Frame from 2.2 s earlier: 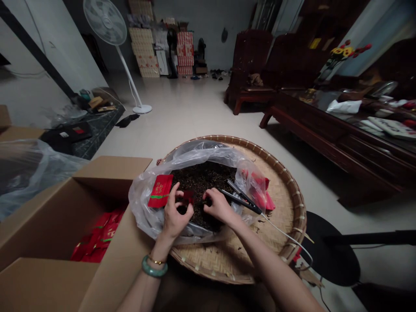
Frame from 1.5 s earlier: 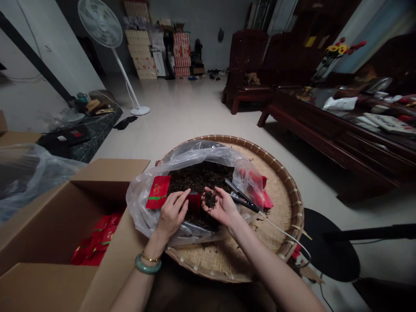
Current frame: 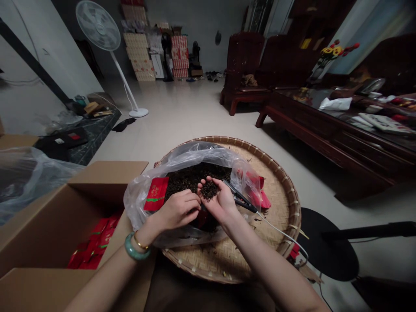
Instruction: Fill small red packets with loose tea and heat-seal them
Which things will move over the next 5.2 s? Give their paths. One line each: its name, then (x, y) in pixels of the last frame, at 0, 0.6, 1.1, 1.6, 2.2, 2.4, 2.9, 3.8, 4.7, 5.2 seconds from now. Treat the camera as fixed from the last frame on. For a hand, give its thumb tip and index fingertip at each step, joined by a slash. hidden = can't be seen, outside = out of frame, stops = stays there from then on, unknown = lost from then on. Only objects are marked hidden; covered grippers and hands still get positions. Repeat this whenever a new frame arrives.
red tea packet: (201, 218) (200, 211) (202, 219) (203, 218) (201, 214) (197, 204) (193, 207) (195, 203) stops
left hand: (198, 208)/(200, 211) (202, 205)/(200, 206) (204, 207)/(201, 206) (204, 210)/(200, 208) (199, 208)/(197, 206) (193, 202)/(191, 200) (192, 208)/(191, 206) (189, 205)/(194, 203) stops
right hand: (210, 179)/(211, 178) (210, 175)/(208, 173) (209, 178)/(206, 176) (210, 187)/(202, 177) (207, 188)/(199, 181) (215, 187)/(208, 180) (220, 215)/(215, 213) (216, 210)/(213, 210) (198, 199)/(194, 198) (205, 199)/(198, 196)

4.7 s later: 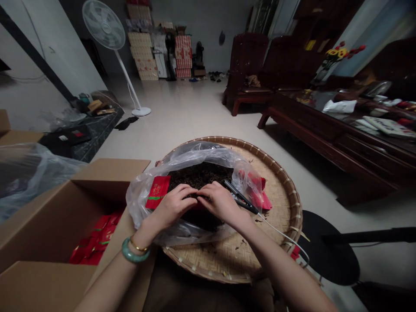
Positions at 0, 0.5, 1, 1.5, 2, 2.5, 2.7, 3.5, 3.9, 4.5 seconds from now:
red tea packet: (196, 205) (199, 204) (199, 204) (198, 206) (198, 207) (196, 206) (196, 209) (199, 204) (205, 211) (206, 210)
left hand: (193, 203)/(198, 203) (193, 204)/(198, 203) (194, 204)/(198, 204) (195, 206)/(199, 205) (195, 207)/(199, 205) (193, 204)/(196, 204) (194, 204)/(198, 203) (200, 207)/(201, 196) (209, 215)/(208, 206) (213, 212)/(211, 210)
right hand: (200, 199)/(196, 197) (207, 198)/(199, 195) (206, 192)/(202, 183) (198, 202)/(196, 203) (200, 203)/(198, 205) (198, 205)/(196, 203) (195, 211)/(198, 208) (204, 203)/(204, 203) (203, 195)/(206, 198) (202, 195)/(211, 202)

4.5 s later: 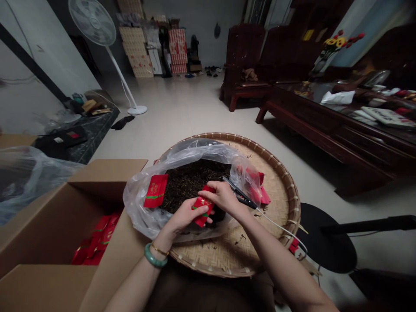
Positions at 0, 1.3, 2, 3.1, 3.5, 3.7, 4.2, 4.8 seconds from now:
red tea packet: (203, 207) (197, 213) (195, 212) (191, 216) (195, 208) (200, 215) (201, 211) (203, 205)
left hand: (210, 209)/(209, 207) (204, 218)/(207, 212) (206, 217)/(204, 214) (203, 218)/(204, 212) (206, 215)/(202, 210) (206, 213)/(206, 208) (201, 203)/(203, 200) (209, 220)/(205, 212)
right hand: (199, 192)/(209, 199) (204, 213)/(204, 215) (205, 210)/(206, 212) (213, 200)/(209, 202) (203, 213)/(202, 211) (203, 204)/(207, 212) (206, 200)/(213, 207) (211, 190)/(213, 188)

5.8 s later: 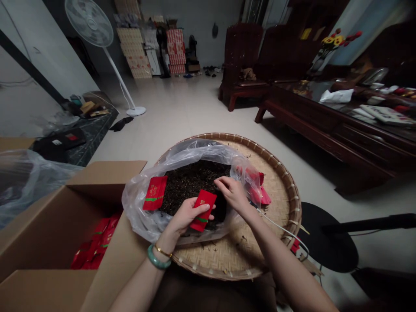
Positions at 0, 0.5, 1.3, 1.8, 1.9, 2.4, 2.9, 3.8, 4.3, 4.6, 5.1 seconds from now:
red tea packet: (203, 211) (200, 208) (203, 215) (204, 216) (204, 215) (204, 211) (207, 214) (179, 197) hidden hidden hidden
black handheld heat sealer: (250, 202) (234, 187) (217, 196) (218, 196) (218, 197) (232, 189) (240, 199) stops
left hand: (212, 206)/(211, 204) (209, 203)/(209, 201) (214, 211)/(211, 208) (214, 211)/(211, 208) (214, 211)/(211, 208) (213, 211)/(211, 208) (217, 212)/(215, 207) (166, 196)/(170, 197) (152, 192)/(149, 184) (154, 192)/(147, 185) (153, 192)/(149, 188)
right hand: (214, 184)/(214, 186) (227, 192)/(226, 180) (212, 199)/(207, 193) (213, 200)/(209, 193) (212, 200)/(208, 194) (223, 192)/(221, 185) (211, 197)/(211, 199) (232, 186)/(223, 188) (219, 195)/(222, 201) (216, 197)/(215, 200) (217, 201)/(214, 201)

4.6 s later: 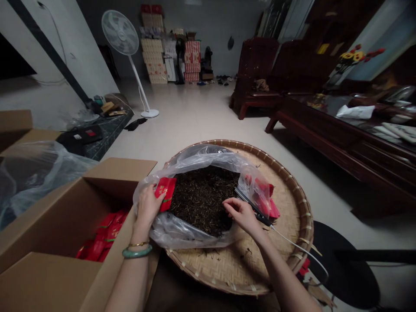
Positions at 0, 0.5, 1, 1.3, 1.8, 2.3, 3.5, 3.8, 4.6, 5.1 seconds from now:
red tea packet: (165, 192) (167, 193) (165, 194) (165, 193) (168, 193) (169, 191) (169, 190) (169, 190) (173, 188) (207, 208)
black handheld heat sealer: (254, 210) (254, 210) (254, 210) (254, 210) (242, 202) (229, 202) (232, 202) (232, 203) (234, 196) (234, 195)
left hand: (163, 192)/(157, 184) (162, 192)/(159, 188) (162, 193)/(158, 189) (161, 194)/(157, 188) (161, 192)/(158, 192) (161, 190)/(156, 190) (162, 190)/(156, 190) (162, 190)/(157, 190) (165, 189)/(161, 187) (201, 207)/(200, 203)
right hand: (224, 204)/(222, 206) (224, 208)/(221, 208) (229, 203)/(225, 203) (226, 208)/(223, 205) (240, 211)/(239, 195) (242, 198)/(241, 189) (257, 197)/(256, 194) (248, 220)/(248, 208) (245, 207)/(246, 193) (214, 203)/(211, 187)

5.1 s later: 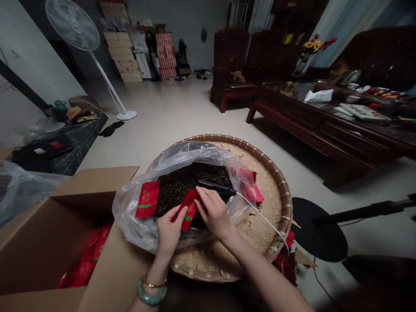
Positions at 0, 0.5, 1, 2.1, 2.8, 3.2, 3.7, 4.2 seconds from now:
red tea packet: (187, 209) (190, 210) (190, 207) (197, 210) (190, 210) (188, 207) (181, 206) (186, 205)
left hand: (186, 208)/(186, 204) (189, 211)/(189, 207) (185, 209)/(185, 204) (192, 217)/(196, 201) (189, 215)/(190, 199) (186, 215)/(187, 198) (187, 210)/(181, 195) (189, 213)/(183, 191)
right hand: (198, 201)/(193, 186) (198, 201)/(195, 194) (202, 209)/(196, 211) (201, 204)/(190, 208) (204, 230)/(195, 218) (203, 227)/(198, 218) (205, 213)/(201, 203) (210, 194)/(203, 195)

